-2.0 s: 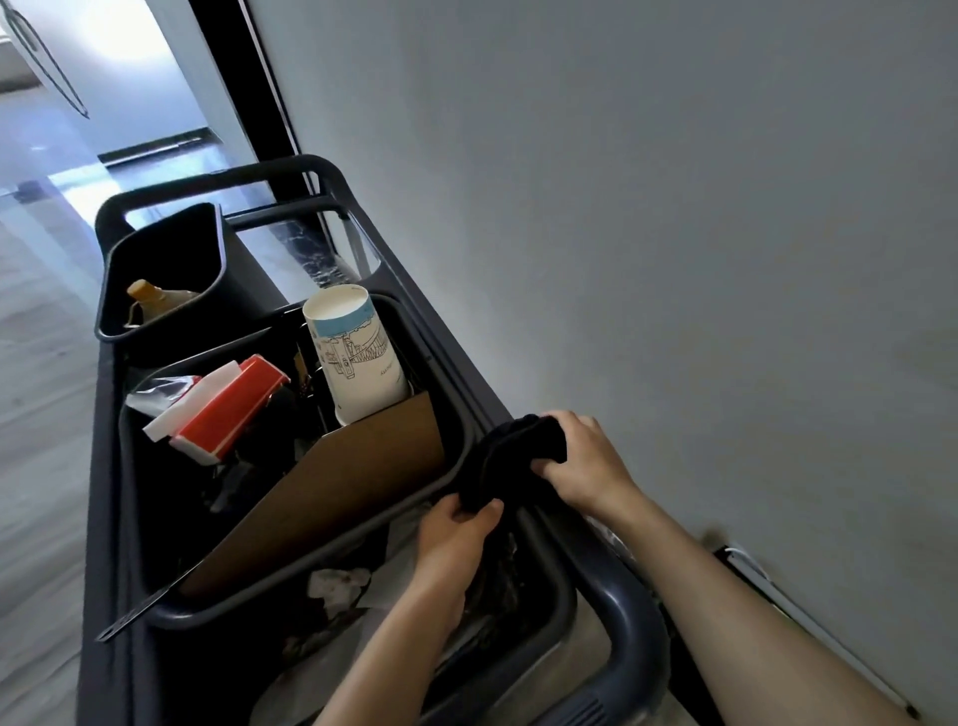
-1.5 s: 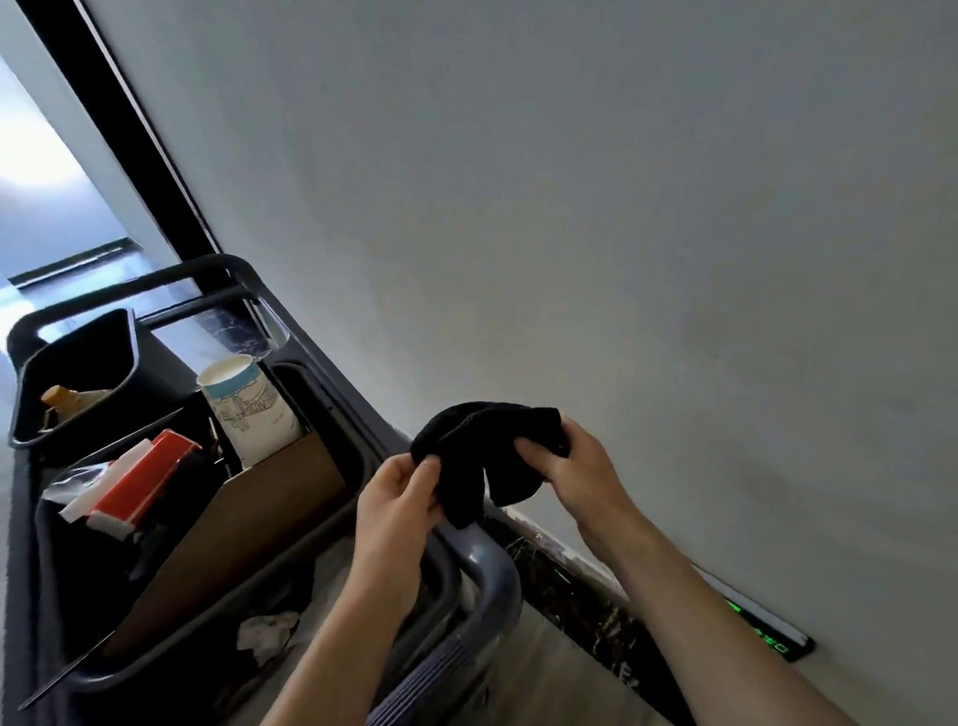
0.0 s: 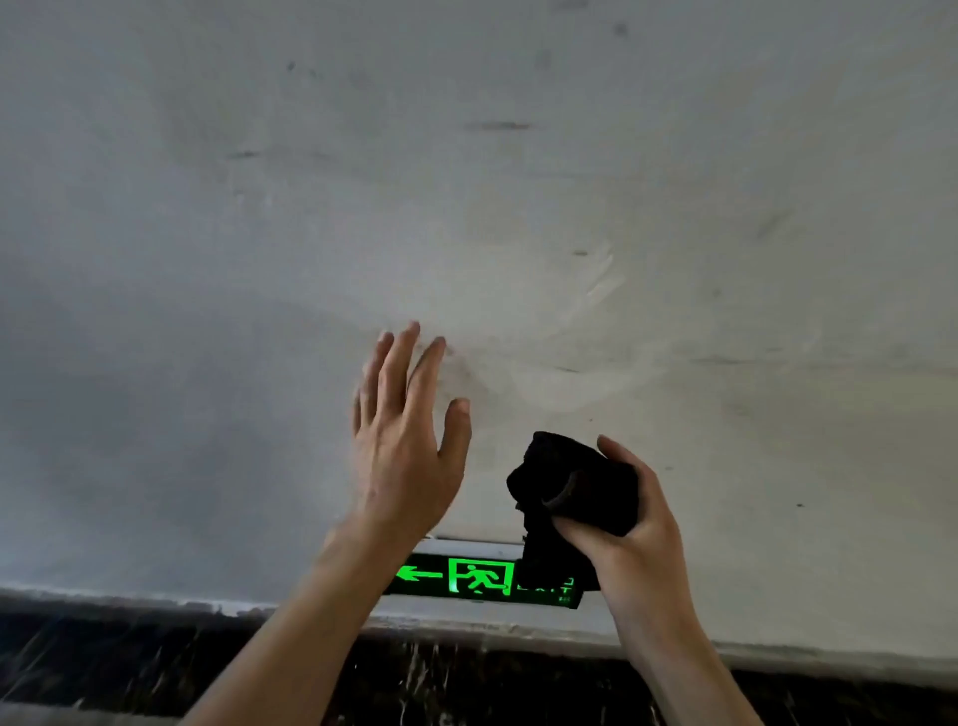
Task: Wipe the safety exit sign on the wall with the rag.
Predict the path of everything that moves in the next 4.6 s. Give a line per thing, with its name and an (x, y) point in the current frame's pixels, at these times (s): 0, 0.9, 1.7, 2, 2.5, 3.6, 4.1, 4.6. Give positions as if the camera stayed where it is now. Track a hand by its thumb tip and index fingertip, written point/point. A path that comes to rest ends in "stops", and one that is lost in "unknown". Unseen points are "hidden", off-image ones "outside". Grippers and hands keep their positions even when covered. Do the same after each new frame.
black rag: (569, 497) (377, 559) (426, 559) (483, 561) (549, 562) (591, 569) (594, 586) hidden
left hand: (455, 399)/(438, 345) (431, 388)/(426, 336) stops
right hand: (547, 519)/(590, 442) (397, 582)/(389, 542) (450, 603)/(452, 568) (503, 589)/(503, 555) (554, 582)/(567, 554) (573, 579)/(596, 549) (577, 588)/(595, 567) unknown

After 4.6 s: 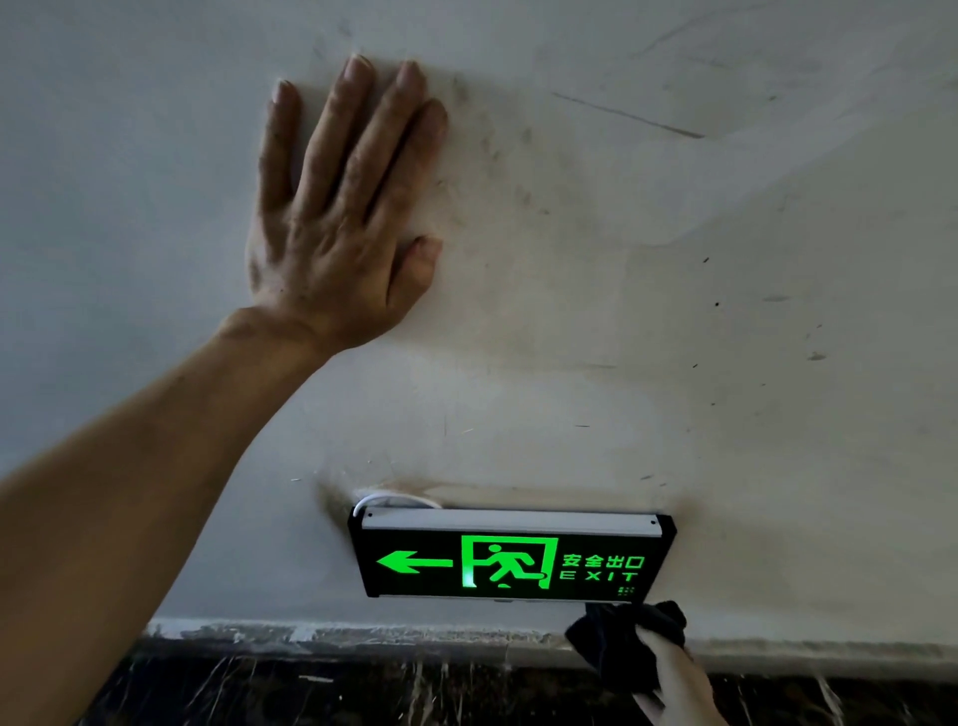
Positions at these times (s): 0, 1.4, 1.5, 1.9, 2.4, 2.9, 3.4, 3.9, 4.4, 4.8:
black rag: hidden hidden hidden (660, 575) (401, 560) (360, 594) (459, 605) (594, 609) (616, 567) (681, 539)

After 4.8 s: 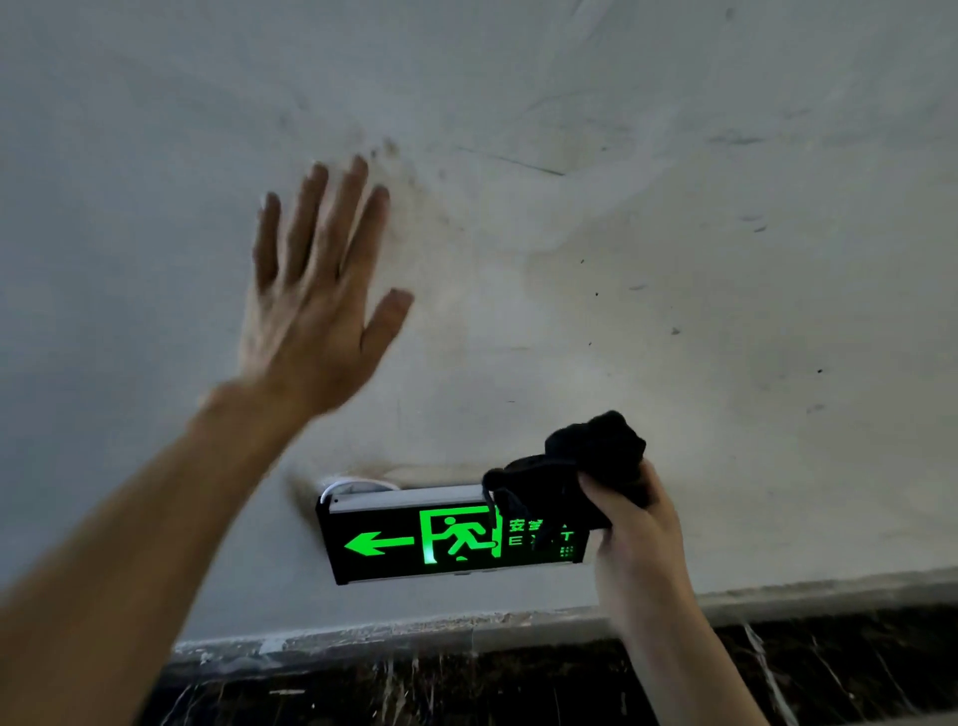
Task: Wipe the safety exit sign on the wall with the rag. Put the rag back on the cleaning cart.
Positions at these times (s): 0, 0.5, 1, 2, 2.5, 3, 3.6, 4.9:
black rag: (581, 469) (446, 501) (256, 514) (315, 556) (364, 576) (429, 602) (488, 538) hidden
left hand: (402, 284)/(368, 191) (442, 515)/(453, 481) (247, 510)/(213, 508) (314, 570)/(322, 538) unknown
right hand: (574, 479)/(578, 444) (461, 475)/(439, 419) (450, 277)/(443, 200) (447, 267)/(444, 195) (446, 270)/(442, 199) (455, 267)/(448, 196) (497, 543)/(503, 487) unknown

